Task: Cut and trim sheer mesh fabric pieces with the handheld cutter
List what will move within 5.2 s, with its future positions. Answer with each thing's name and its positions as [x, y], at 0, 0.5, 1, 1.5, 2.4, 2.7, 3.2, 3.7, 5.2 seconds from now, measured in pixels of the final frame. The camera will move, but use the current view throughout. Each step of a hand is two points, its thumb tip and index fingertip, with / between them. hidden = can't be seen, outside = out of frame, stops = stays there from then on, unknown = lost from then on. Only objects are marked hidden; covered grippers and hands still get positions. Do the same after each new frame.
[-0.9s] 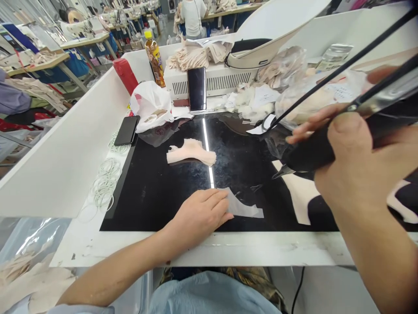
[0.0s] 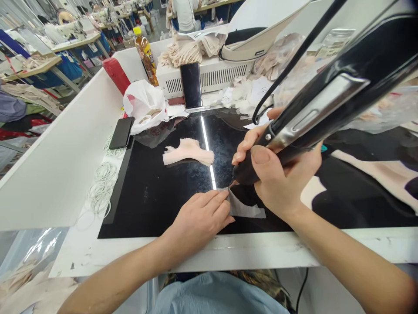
black handheld cutter: [325, 105] [314, 102] [312, 105] [316, 106] [305, 107] [309, 102] outside outside outside
left hand: [235, 220]/[226, 207] [234, 220]/[226, 207] [234, 219]/[226, 206] [234, 219]/[227, 206] [235, 219]/[227, 208] [235, 219]/[227, 207] [231, 217]/[231, 204] [234, 219]/[236, 207] [257, 214]/[254, 219]
right hand: [249, 143]/[269, 122] [248, 138]/[268, 122] [241, 148]/[265, 128] [242, 153]/[265, 127] [234, 155]/[258, 137] [239, 149]/[262, 122] [340, 196]/[370, 145] [359, 195]/[396, 143] [368, 211]/[400, 156]

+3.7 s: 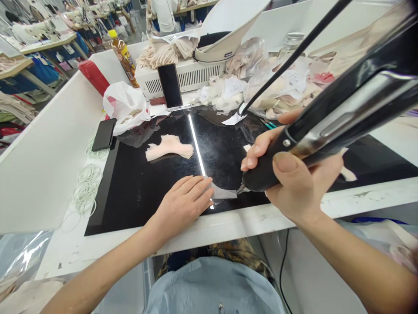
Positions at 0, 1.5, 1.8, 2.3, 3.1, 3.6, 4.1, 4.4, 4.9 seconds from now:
black handheld cutter: [343, 115] [348, 123] [348, 120] [341, 112] [345, 123] [298, 124] [213, 134] [201, 136] [200, 143]
left hand: [211, 202]/[213, 192] [230, 196]/[228, 201] [231, 196]/[230, 199] [231, 196]/[229, 199] [232, 201]/[231, 197] [186, 208]/[185, 193] [182, 207]/[181, 198] [182, 207]/[181, 207] [181, 212]/[184, 206]
right hand: [266, 158]/[284, 121] [273, 168]/[291, 130] [275, 160]/[292, 126] [268, 157]/[290, 127] [265, 164]/[284, 132] [246, 157]/[259, 123] [178, 167]/[192, 134] [164, 172]/[185, 142] [164, 179]/[180, 150]

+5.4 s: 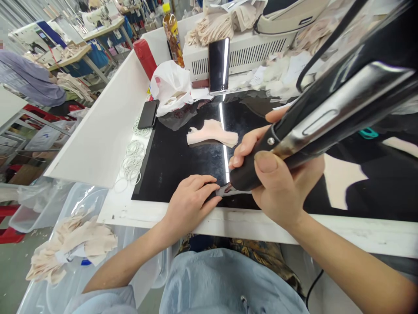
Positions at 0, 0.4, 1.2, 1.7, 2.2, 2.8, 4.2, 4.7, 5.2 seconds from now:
black handheld cutter: [327, 112] [323, 113] [328, 118] [325, 115] [321, 120] [321, 126] [320, 126] [317, 123] [317, 124]
left hand: [219, 196]/[221, 188] [220, 196]/[221, 192] [216, 200]/[219, 194] [217, 208]/[222, 199] [216, 204]/[220, 198] [220, 197]/[219, 194] [219, 193]/[217, 195] [218, 191]/[215, 196] [218, 196]/[216, 197]
right hand: [251, 155]/[274, 131] [251, 155]/[272, 123] [251, 161]/[278, 141] [249, 161]/[276, 138] [249, 164]/[277, 142] [249, 165]/[279, 147] [251, 163]/[271, 129] stops

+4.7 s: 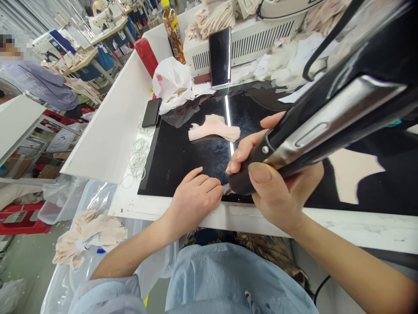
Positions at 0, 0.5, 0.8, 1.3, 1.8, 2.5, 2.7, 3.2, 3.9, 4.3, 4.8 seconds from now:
black handheld cutter: [317, 122] [317, 123] [318, 123] [321, 113] [317, 113] [320, 115] [317, 120] hidden hidden [372, 74] [359, 90]
sheer mesh fabric piece: [226, 188] [226, 188] [226, 188] [226, 188] [226, 188] [226, 188] [226, 188] [248, 182] [255, 184] stops
left hand: [220, 189]/[217, 194] [221, 194]/[219, 195] [219, 194]/[218, 196] [218, 202]/[223, 198] [221, 203]/[226, 199] [213, 197]/[218, 193] [215, 196]/[221, 191] [217, 188]/[224, 184] [237, 194]/[256, 172] [243, 204]/[258, 171] [243, 206]/[260, 168]
right hand: [247, 165]/[268, 127] [247, 167]/[267, 127] [247, 166]/[268, 130] [246, 161]/[269, 122] [243, 160]/[266, 126] [241, 165]/[270, 129] [243, 166]/[265, 130] [285, 149]/[315, 86] [286, 122]/[331, 74] [280, 127]/[317, 82] [275, 134]/[312, 88]

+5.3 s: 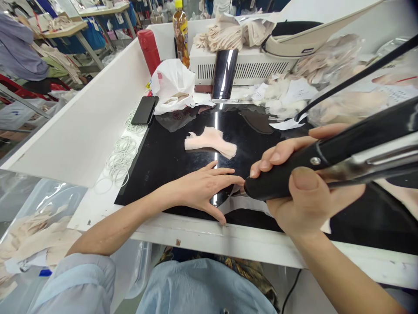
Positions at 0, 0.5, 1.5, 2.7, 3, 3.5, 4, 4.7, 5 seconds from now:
black handheld cutter: [356, 150] [352, 164] [386, 155] hidden outside [386, 124] [382, 125] [377, 131] [383, 142]
sheer mesh fabric piece: [244, 202] [244, 202] [247, 198] [232, 184] [235, 183] [229, 185] [227, 190] stops
left hand: [229, 224]/[244, 185] [229, 225]/[246, 184] [226, 214]/[223, 204] [223, 181]/[225, 179] [231, 202]/[238, 182] [225, 216]/[241, 184] [226, 218]/[243, 184] [224, 216]/[241, 186] [223, 216]/[242, 185]
right hand: [283, 171]/[316, 135] [277, 186]/[310, 145] [320, 174]/[355, 136] [328, 156]/[370, 126] [316, 150]/[358, 123] [284, 148]/[326, 123] [285, 149]/[328, 121] [276, 152]/[311, 128] [276, 170]/[303, 139]

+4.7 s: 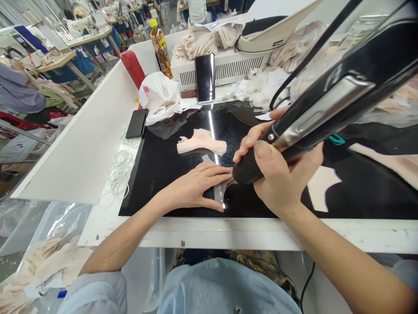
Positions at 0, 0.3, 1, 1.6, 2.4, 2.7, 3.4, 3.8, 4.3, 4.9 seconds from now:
black handheld cutter: [321, 112] [321, 121] [319, 139] [359, 127] [329, 117] [329, 127] [329, 130] [346, 113] [347, 122] [336, 134]
sheer mesh fabric piece: [221, 184] [221, 184] [221, 184] [229, 177] [233, 188] [234, 187] [234, 187] [236, 181] stops
left hand: [225, 212]/[236, 180] [223, 212]/[237, 179] [225, 213]/[239, 183] [219, 182]/[223, 183] [229, 198]/[239, 189] [230, 196]/[241, 189] [229, 197]/[239, 187] [228, 203]/[240, 191] [227, 208]/[241, 192] [227, 210]/[238, 192]
right hand: [248, 144]/[274, 117] [245, 159]/[268, 128] [250, 174]/[265, 140] [294, 152]/[321, 119] [263, 152]/[284, 119] [269, 160]/[293, 124] [267, 160]/[296, 127] [275, 140]/[307, 119] [268, 155]/[296, 124] [265, 169]/[291, 134]

